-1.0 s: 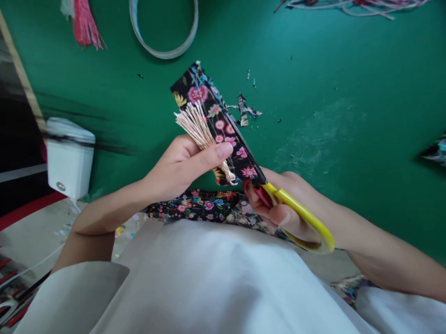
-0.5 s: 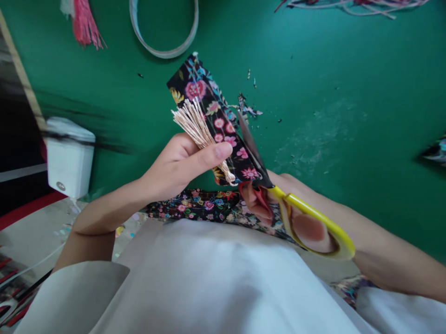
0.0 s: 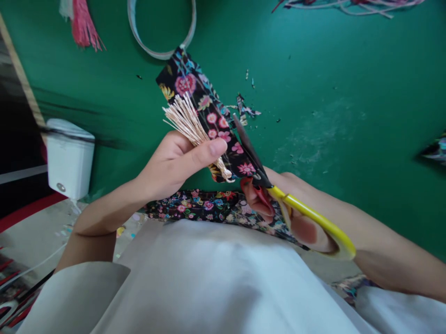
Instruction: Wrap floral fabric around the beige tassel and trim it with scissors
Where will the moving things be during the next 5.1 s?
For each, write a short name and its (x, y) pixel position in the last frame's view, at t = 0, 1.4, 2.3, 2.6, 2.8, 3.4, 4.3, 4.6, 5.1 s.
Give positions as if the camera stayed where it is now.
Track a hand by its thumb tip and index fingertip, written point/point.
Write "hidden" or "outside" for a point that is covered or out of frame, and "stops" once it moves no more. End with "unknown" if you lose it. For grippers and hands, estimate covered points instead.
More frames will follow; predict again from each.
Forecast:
black floral fabric strip with beige tassel: (206, 119) (207, 120) (194, 111) (199, 114) (220, 138) (221, 142) (211, 132) (218, 139) (225, 146)
scissors with yellow and red handles: hidden (273, 193) (271, 191) (284, 174) (282, 174) (284, 181) (279, 190) stops
left hand: (220, 140)/(201, 164) (223, 145)/(208, 164) (218, 133)/(192, 161) (224, 145)/(205, 162) (249, 170)/(229, 178) (223, 135)/(216, 139) (210, 122)/(203, 122) (220, 128)/(213, 133) (223, 136)/(219, 144)

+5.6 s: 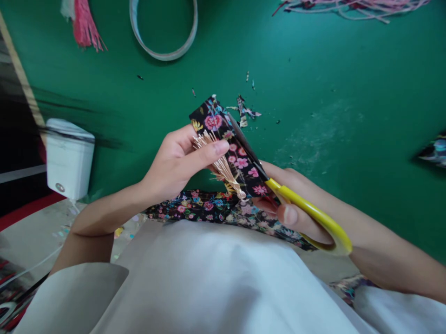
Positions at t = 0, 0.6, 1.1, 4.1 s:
black floral fabric strip with beige tassel: (227, 150) (228, 151) (228, 151) (248, 166)
scissors with yellow and red handles: (278, 189) (277, 191) (276, 190) (294, 160)
left hand: (227, 143)/(224, 145) (229, 143)/(220, 145) (229, 139)/(223, 145) (252, 182)/(248, 157)
right hand: (283, 219)/(258, 197) (282, 214)/(254, 197) (286, 218)/(254, 196) (244, 178)/(263, 180)

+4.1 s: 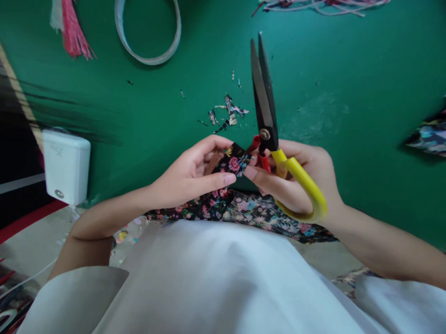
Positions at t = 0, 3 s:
black floral fabric strip with beige tassel: (234, 162) (226, 167)
scissors with yellow and red handles: (275, 154) (265, 187)
left hand: (239, 177)/(236, 154) (218, 135)/(208, 141)
right hand: (229, 174)/(250, 175) (277, 205)/(255, 199)

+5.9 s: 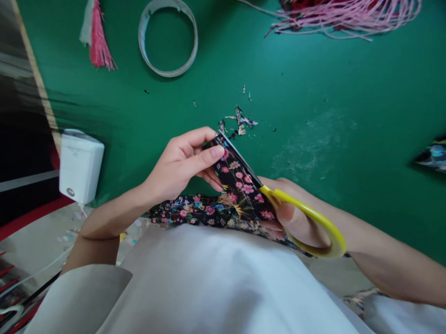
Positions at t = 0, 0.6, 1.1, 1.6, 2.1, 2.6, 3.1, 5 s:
black floral fabric strip with beige tassel: (239, 181) (238, 180) (236, 174) (228, 161) (229, 162) (228, 161) (226, 159) (235, 174)
scissors with yellow and red handles: (272, 197) (274, 186) (275, 192) (276, 198) (275, 199) (271, 197) (270, 194) hidden
left hand: (228, 149)/(222, 156) (229, 142)/(221, 151) (233, 147)/(216, 145) (231, 146)/(217, 142) (229, 145)/(214, 140) (230, 145)/(215, 142) (230, 144)/(215, 139) (228, 146)/(222, 147)
right hand: (286, 214)/(255, 212) (312, 198)/(263, 204) unknown

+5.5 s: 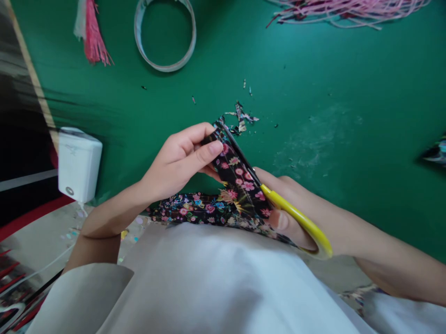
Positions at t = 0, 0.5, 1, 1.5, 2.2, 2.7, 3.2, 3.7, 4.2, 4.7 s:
black floral fabric strip with beige tassel: (236, 174) (236, 175) (236, 174) (235, 173) (234, 170) (229, 156) (228, 158) (222, 155) (212, 141) (208, 135)
scissors with yellow and red handles: (268, 193) (267, 194) (265, 193) (263, 192) (281, 177) (295, 169) (316, 155) (318, 159) (285, 186) (273, 199)
left hand: (225, 143)/(222, 153) (226, 146)/(225, 155) (226, 146)/(224, 155) (226, 145)/(224, 153) (221, 136)/(221, 143) (208, 121)/(206, 124) (220, 129)/(225, 138) (234, 166)/(240, 150) (231, 156)/(222, 151) (224, 152)/(220, 149)
right hand: (263, 222)/(253, 199) (260, 222)/(253, 201) (257, 219)/(251, 201) (253, 215)/(252, 200) (279, 197)/(266, 192) (250, 183)/(277, 186) (261, 170)/(283, 183) (256, 174)/(281, 179) (283, 228)/(267, 191) (252, 241)/(267, 201)

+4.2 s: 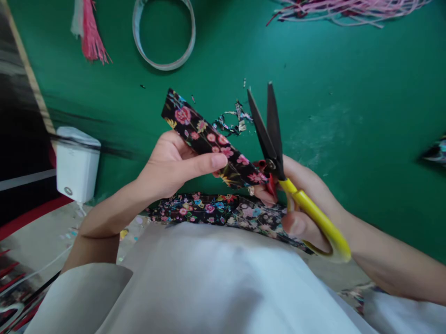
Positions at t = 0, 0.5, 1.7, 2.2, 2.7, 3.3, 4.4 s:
black floral fabric strip with beige tassel: (211, 141) (207, 135) (210, 137) (206, 134) (208, 136) (222, 153) (230, 156)
scissors with yellow and red handles: (286, 186) (273, 199) (273, 197) (275, 195) (268, 194) (296, 178) (299, 158)
left hand: (231, 156)/(222, 151) (224, 152)/(220, 149) (226, 149)/(220, 145) (221, 144)/(218, 137) (226, 143)/(217, 138) (238, 175)/(238, 166) (216, 126)/(235, 125)
right hand: (284, 229)/(267, 191) (252, 241)/(267, 201) (271, 234)/(262, 207) (288, 228)/(260, 204) (267, 224)/(259, 203) (249, 185)/(263, 186) (256, 173)/(276, 184)

